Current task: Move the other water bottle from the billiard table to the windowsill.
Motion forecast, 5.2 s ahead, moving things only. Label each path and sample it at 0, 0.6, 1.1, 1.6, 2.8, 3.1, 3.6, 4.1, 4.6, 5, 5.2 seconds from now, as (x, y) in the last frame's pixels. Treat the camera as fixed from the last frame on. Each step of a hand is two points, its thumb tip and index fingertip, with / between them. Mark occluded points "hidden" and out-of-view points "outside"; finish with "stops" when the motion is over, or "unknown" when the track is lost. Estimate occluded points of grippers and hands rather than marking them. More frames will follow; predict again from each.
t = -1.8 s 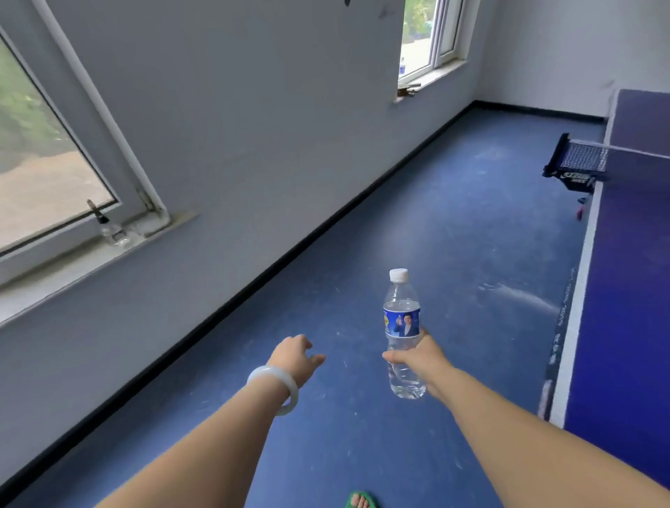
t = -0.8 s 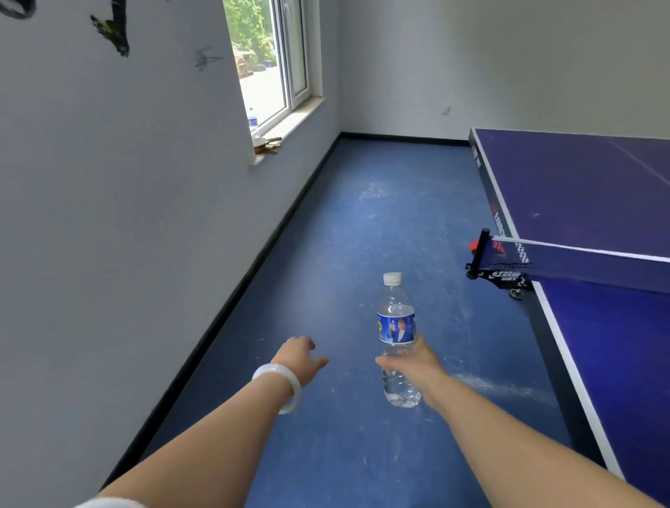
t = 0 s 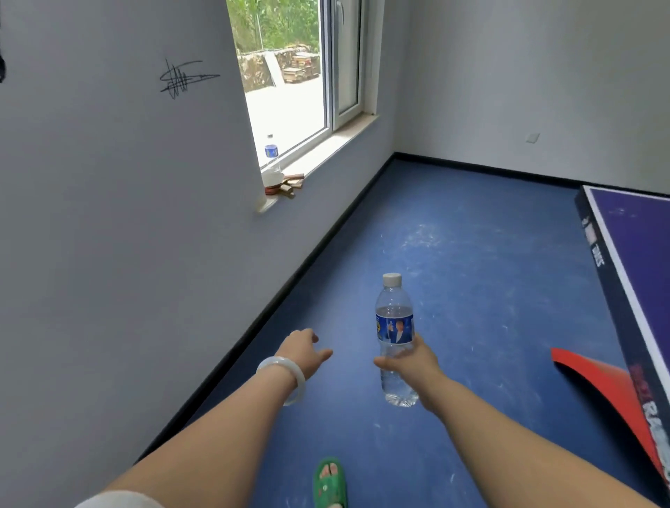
clear water bottle with blue label: (396, 338) (398, 185) (374, 146) (334, 130) (286, 145) (287, 149) (279, 148) (279, 148) (279, 148) hidden hidden
left hand: (328, 348)/(314, 338) (354, 213)/(344, 214) (346, 175)/(337, 178) (316, 163)/(309, 167) (287, 164)/(280, 169) (289, 165)/(283, 169) (290, 165)/(283, 170) (289, 163)/(282, 168) (286, 168)/(280, 175) (283, 199)/(275, 208) (284, 214)/(277, 226)
right hand: (375, 361)/(392, 339) (386, 206)/(395, 200) (366, 167)/(369, 163) (330, 149)/(331, 145) (288, 162)/(284, 158) (289, 166)/(288, 162) (287, 164)/(282, 162) (293, 166)/(288, 167) (288, 167)/(282, 170) (274, 184)/(270, 186) (263, 195)/(259, 202)

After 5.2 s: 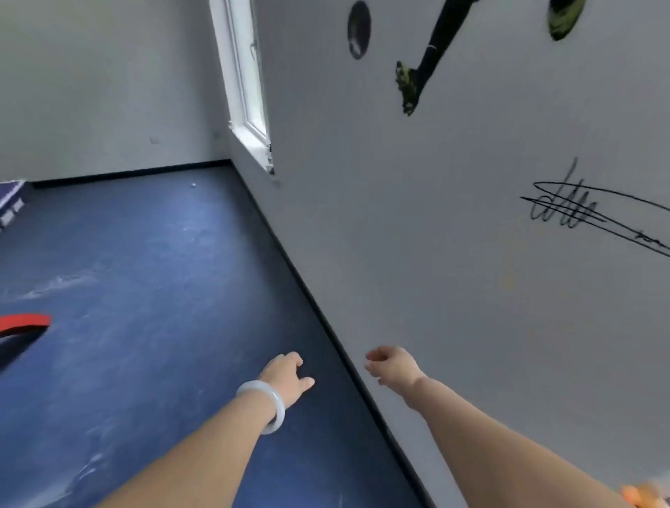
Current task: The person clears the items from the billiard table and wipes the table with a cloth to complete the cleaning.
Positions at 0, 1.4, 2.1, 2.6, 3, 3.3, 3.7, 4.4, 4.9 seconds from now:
left hand: (308, 377)/(299, 361) (187, 186)/(181, 187) (200, 153)/(196, 154) (214, 146)/(213, 147) (233, 143)/(234, 145) (247, 146)/(248, 148) (261, 155)/(264, 156) (270, 157)/(276, 152) (270, 157)/(268, 157)
right hand: (368, 365)/(367, 361) (225, 179)/(230, 181) (229, 151)/(233, 153) (238, 148)/(241, 150) (251, 150)/(251, 148) (262, 154)/(264, 154) (270, 163)/(281, 163) (270, 167)/(276, 168) (269, 167)/(273, 167)

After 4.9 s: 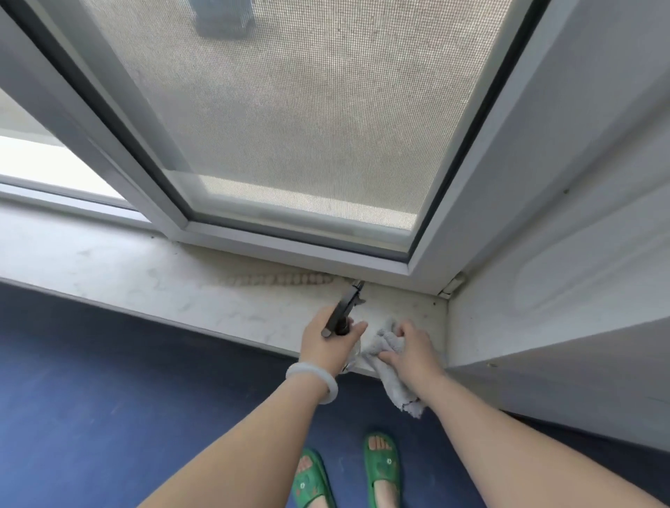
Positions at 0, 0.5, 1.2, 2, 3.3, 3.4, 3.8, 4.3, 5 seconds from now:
clear spray bottle with black trigger: (343, 329) (276, 368) outside hidden hidden hidden hidden hidden hidden
gray cleaning cloth: (392, 367) (339, 369) outside hidden hidden hidden hidden hidden hidden
left hand: (362, 325)/(350, 326) (302, 351)/(290, 349) outside unknown
right hand: (379, 351)/(394, 338) (335, 345)/(339, 328) outside unknown

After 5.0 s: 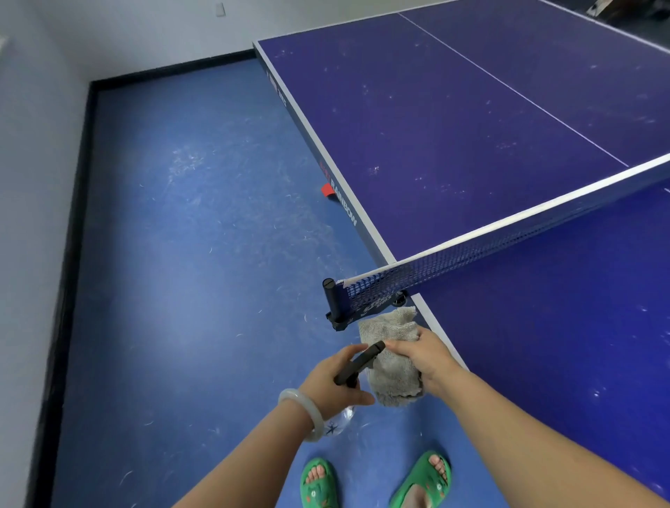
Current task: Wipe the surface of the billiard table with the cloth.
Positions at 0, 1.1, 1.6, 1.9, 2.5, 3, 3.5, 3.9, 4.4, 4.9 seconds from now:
clear spray bottle with black trigger: (347, 388) (336, 376) (344, 406) (351, 383) (407, 354) (413, 339) (400, 345) stops
gray cleaning cloth: (392, 357) (401, 361) (408, 362) (418, 364) (522, 284) (492, 324) (504, 296) (498, 275) (472, 291) (478, 294)
left hand: (373, 394)/(372, 346) (357, 382)/(355, 354) (365, 416)/(367, 383) (372, 388)/(367, 359) (431, 354)/(423, 334) (435, 336)/(425, 318) (419, 342)/(411, 324) stops
right hand: (381, 344)/(385, 336) (394, 346)/(398, 335) (400, 349)/(406, 337) (410, 349)/(417, 338) (501, 286)/(511, 271) (486, 319)/(487, 309) (478, 304)/(491, 277) (472, 277)/(476, 261) (452, 275)/(460, 264) (454, 278)/(474, 264)

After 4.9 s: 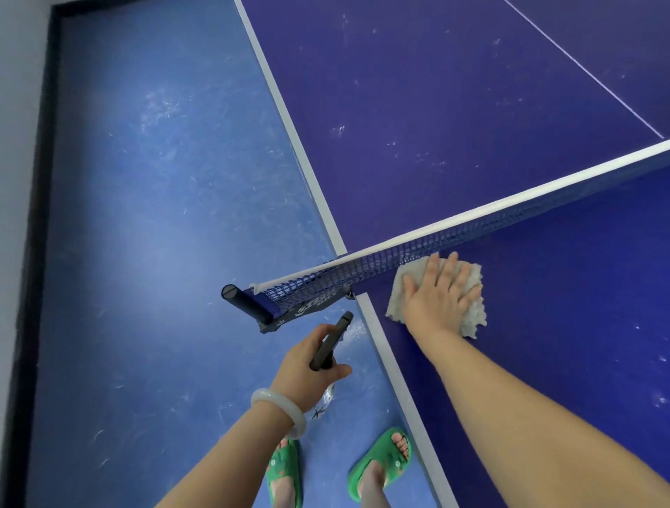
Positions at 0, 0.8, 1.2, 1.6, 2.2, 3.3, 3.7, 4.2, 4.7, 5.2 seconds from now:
clear spray bottle with black trigger: (325, 367) (339, 359) (382, 312) (428, 294) (435, 293) stops
gray cleaning cloth: (438, 296) (437, 359) (449, 362) (525, 339) (512, 357) (557, 390) (544, 397) (574, 397) (573, 359) (560, 360)
left hand: (349, 364)/(343, 336) (365, 358)/(361, 328) (412, 318)/(409, 284) (457, 294)/(450, 263) (425, 358)/(403, 340) (497, 339)/(503, 318) (504, 356)/(537, 351) (548, 383)/(566, 359) (574, 396)/(593, 367) (546, 366)/(566, 366)
right hand: (410, 276)/(439, 258) (408, 355)/(422, 323) (417, 358)/(432, 324) (496, 318)/(523, 295) (479, 337)/(513, 306) (527, 396)/(513, 391) (571, 416)/(587, 421) (600, 409)/(597, 404) (576, 404)/(588, 371) (566, 381)/(580, 368)

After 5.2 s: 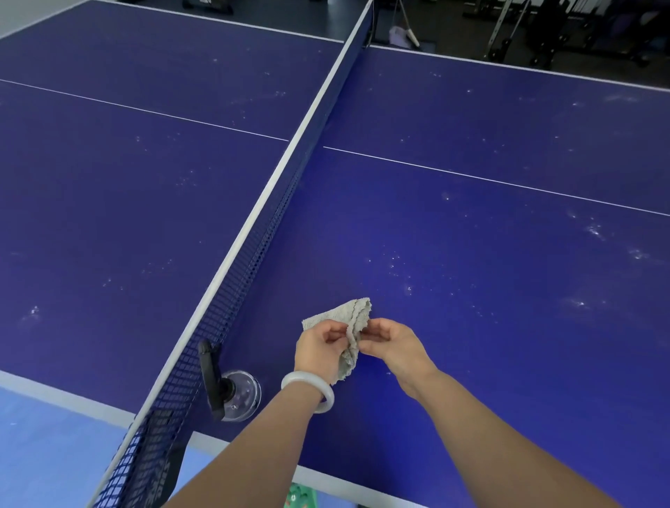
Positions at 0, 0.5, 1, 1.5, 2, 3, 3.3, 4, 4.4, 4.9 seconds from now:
gray cleaning cloth: (344, 332) (356, 360) (350, 340) (350, 329) (363, 309) (387, 342) (401, 320) (362, 289) (394, 280) (397, 263)
left hand: (344, 342)/(351, 331) (339, 347)/(349, 342) (333, 336)/(338, 326) (351, 343)/(348, 345) (320, 294)/(313, 284) (304, 315)/(279, 294) (304, 317)/(281, 300) (303, 316)/(280, 301) (303, 316)/(280, 302) (315, 275)/(299, 261)
right hand: (355, 343)/(355, 326) (375, 342)/(373, 340) (347, 357)/(362, 331) (364, 335)/(366, 338) (413, 308)/(416, 313) (357, 334)/(349, 309) (377, 305)/(379, 283) (334, 285)/(326, 262) (370, 267)/(376, 246) (375, 250)/(376, 230)

